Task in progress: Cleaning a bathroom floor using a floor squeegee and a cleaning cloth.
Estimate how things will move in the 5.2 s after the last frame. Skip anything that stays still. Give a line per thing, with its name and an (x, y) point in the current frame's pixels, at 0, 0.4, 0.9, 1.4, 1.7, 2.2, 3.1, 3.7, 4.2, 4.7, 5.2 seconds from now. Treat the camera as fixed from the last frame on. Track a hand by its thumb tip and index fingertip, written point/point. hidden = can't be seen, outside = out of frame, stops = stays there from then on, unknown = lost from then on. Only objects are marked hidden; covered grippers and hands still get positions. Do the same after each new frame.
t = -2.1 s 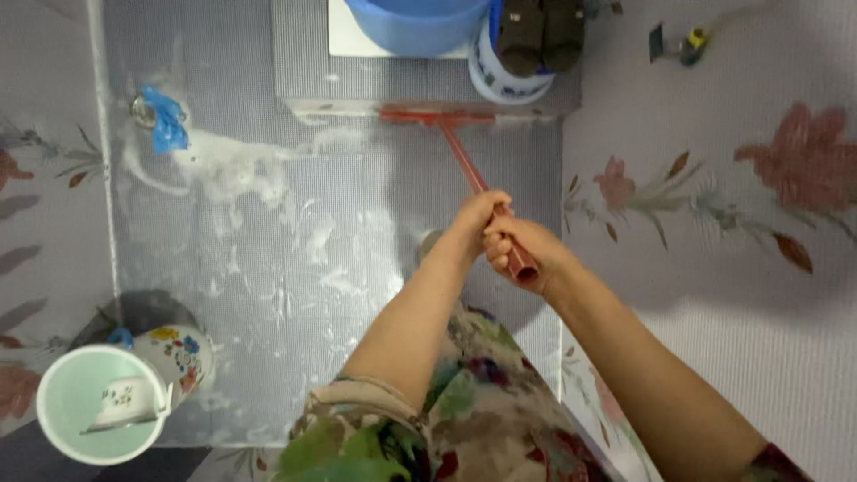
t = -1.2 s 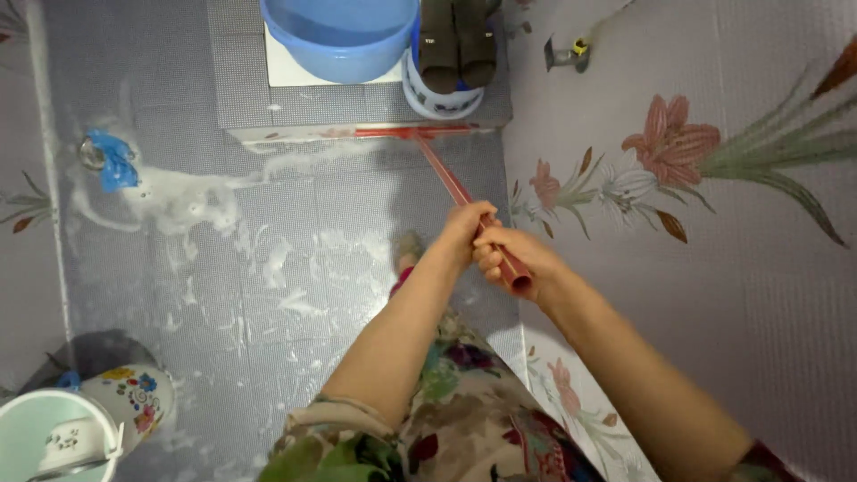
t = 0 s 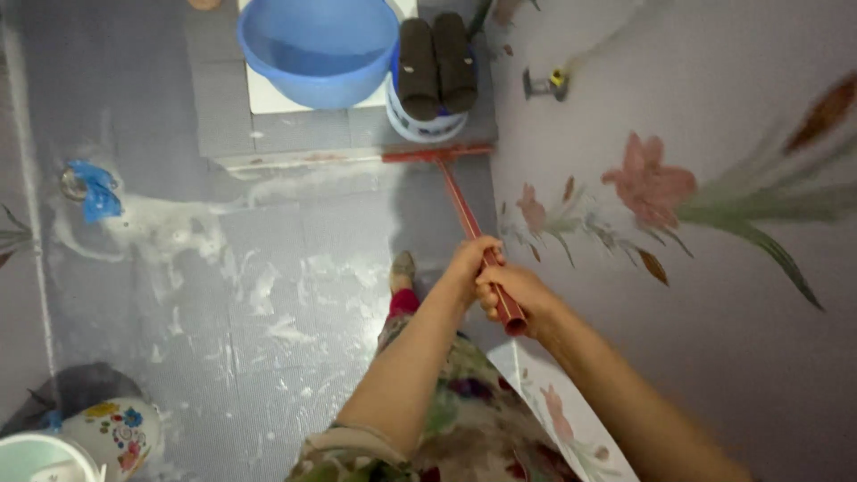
red long-handled floor squeegee: (459, 201) (439, 173) (345, 195) (39, 179) outside outside outside outside outside outside outside
blue cleaning cloth: (96, 191) (96, 191) (96, 191) (96, 191) (96, 191) (96, 191) outside outside outside outside outside
left hand: (496, 240)/(494, 248) (483, 221)/(483, 230) (388, 226)/(389, 237) (143, 212)/(148, 219) outside outside outside outside outside outside outside
right hand: (482, 277)/(488, 284) (466, 248)/(472, 252) (352, 252)/(360, 267) (27, 224)/(31, 233) outside outside outside outside outside outside outside

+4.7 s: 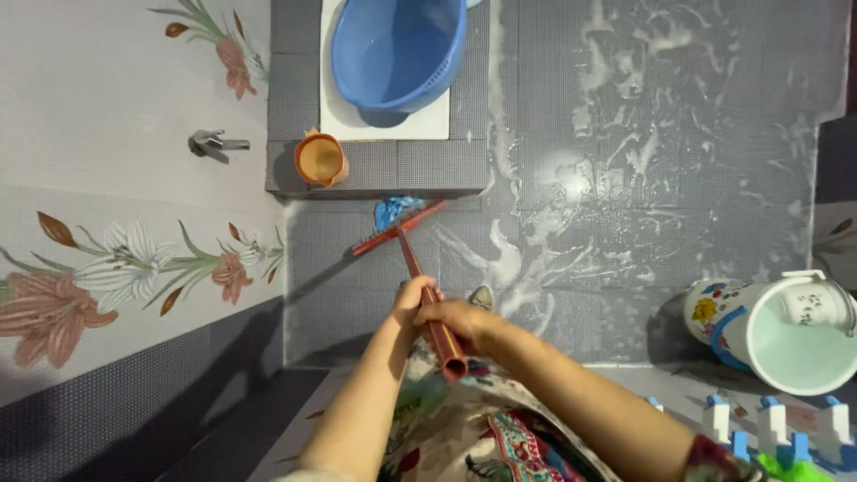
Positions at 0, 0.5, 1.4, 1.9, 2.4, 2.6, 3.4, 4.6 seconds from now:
red long-handled floor squeegee: (410, 258) (389, 235) (416, 220) (469, 217) (495, 220) (501, 229) (442, 207) (353, 223)
blue cleaning cloth: (396, 210) (383, 191) (410, 178) (469, 176) (498, 178) (504, 169) (438, 175) (354, 180)
left hand: (433, 278)/(434, 286) (417, 263)/(416, 269) (452, 254)/(452, 263) (494, 247)/(494, 258) (512, 249)/(509, 259) (522, 271)/(517, 279) (467, 226)/(468, 238) (380, 255)/(379, 263)
right hand: (418, 317)/(421, 325) (394, 292)/(398, 296) (436, 283)/(440, 295) (486, 274)/(489, 282) (505, 278)/(505, 286) (518, 316)/(520, 317) (456, 248)/(460, 255) (346, 284)/(348, 296)

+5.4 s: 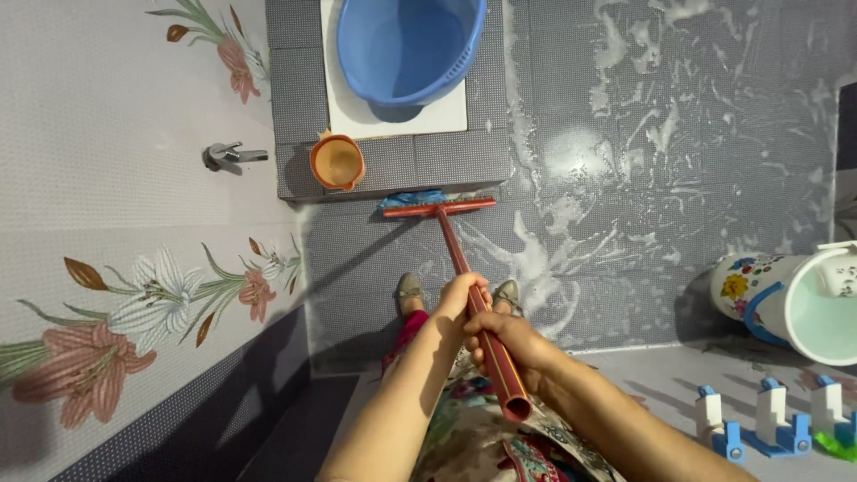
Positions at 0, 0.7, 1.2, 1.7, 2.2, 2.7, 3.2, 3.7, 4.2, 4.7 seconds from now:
red long-handled floor squeegee: (454, 246) (441, 232) (411, 237) (379, 234) (347, 232) (317, 229) (299, 219) (295, 214) (304, 220) (311, 218)
blue cleaning cloth: (414, 198) (407, 183) (379, 184) (340, 186) (312, 184) (284, 186) (266, 181) (261, 180) (272, 185) (278, 187)
left hand: (483, 277)/(481, 285) (475, 263)/(473, 273) (445, 265)/(447, 276) (420, 262)/(423, 271) (389, 262)/(385, 266) (365, 263)/(365, 272) (346, 250)/(350, 263) (338, 234)/(340, 247) (345, 243)/(347, 256) (352, 242)/(354, 254)
right hand: (470, 322)/(470, 330) (465, 316)/(469, 326) (432, 320)/(435, 334) (396, 319)/(395, 322) (359, 316)/(366, 332) (326, 310)/(334, 324) (315, 283)/(319, 296) (309, 265)/(315, 279) (322, 275)/(328, 286) (332, 267)/(337, 276)

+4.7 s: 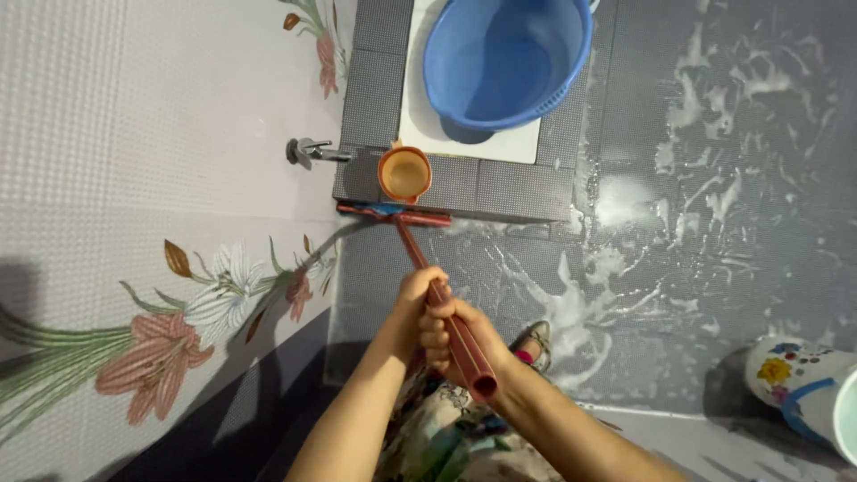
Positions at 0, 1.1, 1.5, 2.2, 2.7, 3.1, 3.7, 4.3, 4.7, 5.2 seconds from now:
red long-handled floor squeegee: (412, 246) (411, 242) (430, 235) (477, 258) (535, 269) (592, 284) (640, 266) (696, 265) (711, 272) (710, 281)
blue cleaning cloth: (386, 209) (380, 200) (396, 194) (441, 201) (502, 217) (555, 222) (607, 226) (663, 234) (678, 247) (669, 258)
left hand: (440, 275)/(438, 288) (445, 278)/(445, 293) (461, 268)/(461, 282) (516, 307)/(513, 315) (561, 312)/(561, 322) (614, 327)/(614, 337) (656, 292)/(650, 309) (695, 281)/(698, 296) (712, 278)/(710, 295) (722, 287)/(723, 300)
right hand: (439, 308)/(444, 319) (437, 307)/(445, 320) (469, 311)/(475, 327) (529, 361)/(516, 368) (588, 364)/(584, 377) (662, 409)/(644, 395) (693, 334)/(691, 353) (760, 315)/(763, 330) (776, 316)/(774, 321) (793, 323)/(792, 326)

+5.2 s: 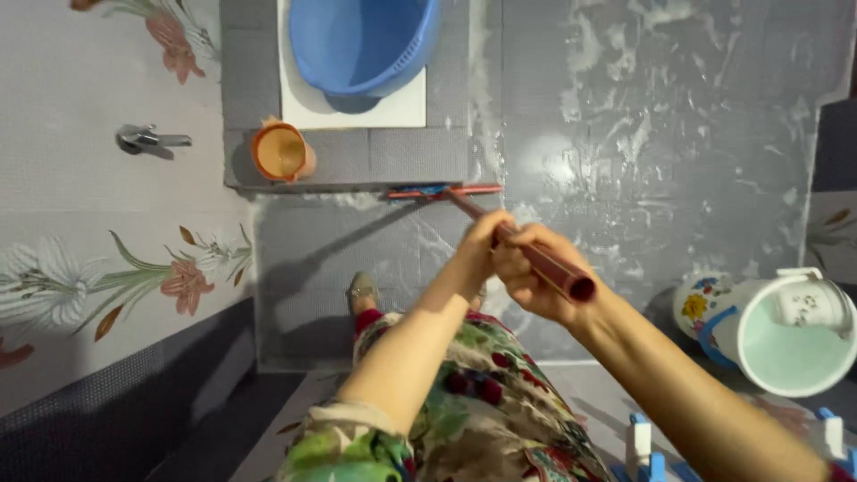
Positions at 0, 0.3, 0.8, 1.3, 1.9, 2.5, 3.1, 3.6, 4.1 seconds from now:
red long-handled floor squeegee: (471, 209) (484, 224) (400, 240) (252, 282) (231, 282) (219, 289) (231, 309) (200, 301) (227, 299)
blue cleaning cloth: (428, 190) (425, 183) (362, 209) (190, 280) (168, 285) (153, 286) (163, 313) (143, 310) (156, 299)
left hand: (509, 216)/(513, 229) (535, 252)/(539, 263) (432, 260)/(438, 266) (309, 290)/(317, 293) (305, 277)/(313, 280) (295, 287)/(302, 294) (298, 297)/(302, 302) (284, 300)/(296, 306) (295, 303)/(305, 310)
right hand: (514, 239)/(515, 243) (552, 305)/(526, 306) (406, 313)/(408, 318) (307, 336)/(318, 342) (260, 378)/(272, 344) (277, 371)/(267, 351) (263, 387)/(259, 366) (283, 393)/(263, 361) (287, 365)/(289, 343)

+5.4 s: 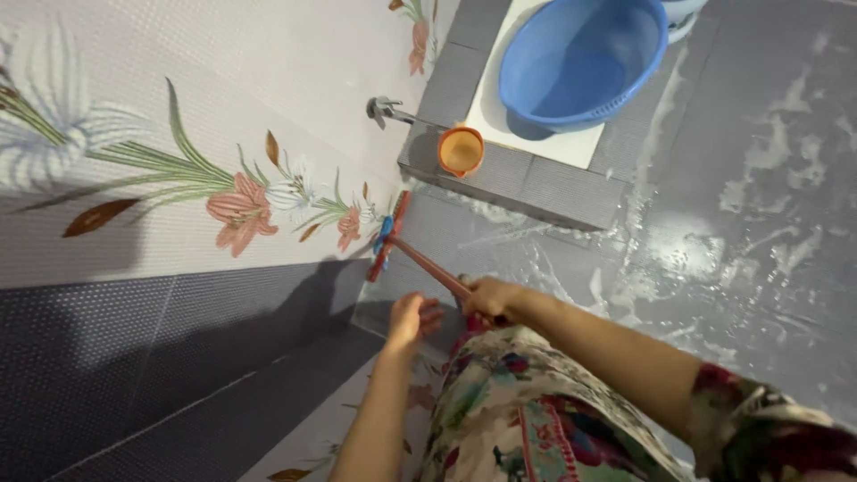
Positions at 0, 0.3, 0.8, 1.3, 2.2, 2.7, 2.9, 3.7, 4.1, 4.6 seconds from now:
red long-handled floor squeegee: (426, 264) (426, 269) (430, 272) (428, 283) (430, 237) (413, 242) (410, 241) (430, 258) (437, 266) (426, 267)
blue cleaning cloth: (383, 238) (380, 245) (376, 256) (382, 240) (380, 194) (380, 206) (371, 205) (378, 214) (378, 217) (377, 227)
left hand: (418, 299)/(421, 296) (411, 309)/(415, 308) (424, 313)/(415, 302) (449, 332)/(439, 322) (424, 327)/(415, 315) (472, 282)/(449, 241) (471, 279)/(470, 247) (500, 267)/(508, 274) (513, 284)/(517, 290) (492, 277)/(496, 284)
right hand: (464, 313)/(458, 307) (491, 333)/(482, 306) (509, 326)/(500, 312) (500, 330)/(490, 310) (487, 281)/(477, 273) (469, 293)/(467, 289) (481, 287)/(475, 281) (489, 313)/(500, 313) (524, 340)/(527, 339) (495, 323)/(502, 322)

